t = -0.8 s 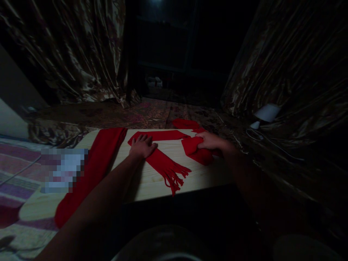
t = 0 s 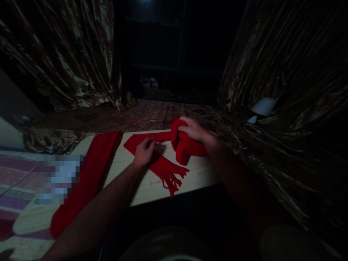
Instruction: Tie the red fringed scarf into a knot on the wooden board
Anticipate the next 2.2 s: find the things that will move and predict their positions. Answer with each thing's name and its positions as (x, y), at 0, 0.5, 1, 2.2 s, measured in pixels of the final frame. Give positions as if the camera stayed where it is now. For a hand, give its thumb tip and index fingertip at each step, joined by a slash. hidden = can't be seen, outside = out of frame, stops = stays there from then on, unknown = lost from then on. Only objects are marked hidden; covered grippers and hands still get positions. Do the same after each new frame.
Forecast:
red fringed scarf: (169, 149) (178, 150) (174, 154) (172, 167)
left hand: (154, 142)/(155, 140) (162, 158)/(165, 148) (165, 153)/(167, 142) (130, 157)/(151, 163)
right hand: (178, 128)/(176, 127) (200, 104)/(191, 110) (169, 132)/(168, 135) (179, 137)/(180, 130)

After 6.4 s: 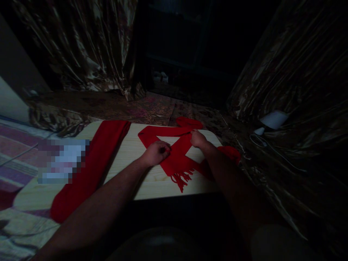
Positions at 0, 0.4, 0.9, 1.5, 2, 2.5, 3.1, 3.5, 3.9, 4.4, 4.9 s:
left hand: (169, 153)/(170, 152) (168, 155)/(171, 152) (168, 154)/(171, 152) (166, 152)/(170, 149) (166, 157)/(170, 152) (174, 169)/(178, 162) (151, 126)/(148, 129) (163, 133)/(161, 132) (166, 140)/(169, 155) (169, 158)/(166, 165) (164, 170)/(162, 168)
right hand: (192, 138)/(190, 134) (190, 140)/(188, 138) (192, 138)/(187, 134) (177, 167)/(171, 154) (200, 139)/(196, 134) (198, 140)/(194, 135) (172, 159)/(162, 151) (156, 166)/(148, 159) (153, 173)/(149, 162) (164, 182)/(165, 172) (176, 186)/(179, 179)

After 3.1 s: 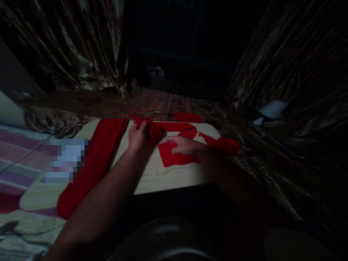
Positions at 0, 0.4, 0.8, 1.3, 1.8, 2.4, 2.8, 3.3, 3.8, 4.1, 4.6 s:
left hand: (149, 121)/(147, 125) (162, 127)/(160, 127) (165, 135)/(169, 149) (169, 152)/(167, 160) (165, 164)/(163, 163) (164, 146)/(159, 148) (167, 148)/(160, 149) (168, 144)/(162, 146) (161, 139)/(159, 143) (164, 143)/(159, 148) (165, 143)/(159, 149)
right hand: (173, 154)/(162, 146) (158, 160)/(149, 155) (155, 167)/(150, 157) (166, 175)/(167, 166) (178, 179)/(180, 172) (180, 152)/(177, 146) (177, 152)/(178, 148) (181, 159)/(176, 159) (182, 161)/(178, 160) (185, 148)/(186, 141) (197, 134)/(191, 131)

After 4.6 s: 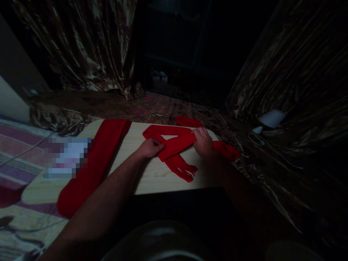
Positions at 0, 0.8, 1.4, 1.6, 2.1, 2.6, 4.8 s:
left hand: (165, 145)/(159, 150) (164, 145)/(160, 146) (164, 145)/(161, 143) (168, 145)/(168, 137) (168, 152)/(171, 144) (167, 144)/(164, 137) (165, 136)/(156, 133)
right hand: (197, 138)/(191, 135) (189, 143)/(188, 138) (191, 143)/(191, 138) (193, 143)/(192, 138) (198, 135)/(195, 132) (192, 148)/(183, 140) (174, 147)/(180, 136)

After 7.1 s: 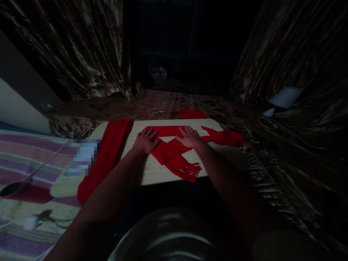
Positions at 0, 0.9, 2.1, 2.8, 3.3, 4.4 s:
left hand: (160, 139)/(157, 131) (159, 137)/(156, 129) (163, 146)/(163, 144) (163, 145)/(164, 141) (164, 147)/(167, 141) (165, 148)/(168, 142)
right hand: (176, 136)/(181, 127) (186, 132)/(184, 130) (186, 141)/(184, 136) (184, 134)/(183, 134) (187, 141)/(185, 134) (204, 118)/(203, 115)

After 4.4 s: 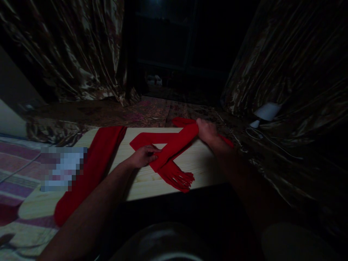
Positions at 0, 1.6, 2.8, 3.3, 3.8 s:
right hand: (198, 129)/(197, 125) (225, 101)/(216, 107) (212, 113)/(210, 115) (202, 134)/(207, 132) (217, 146)/(216, 144)

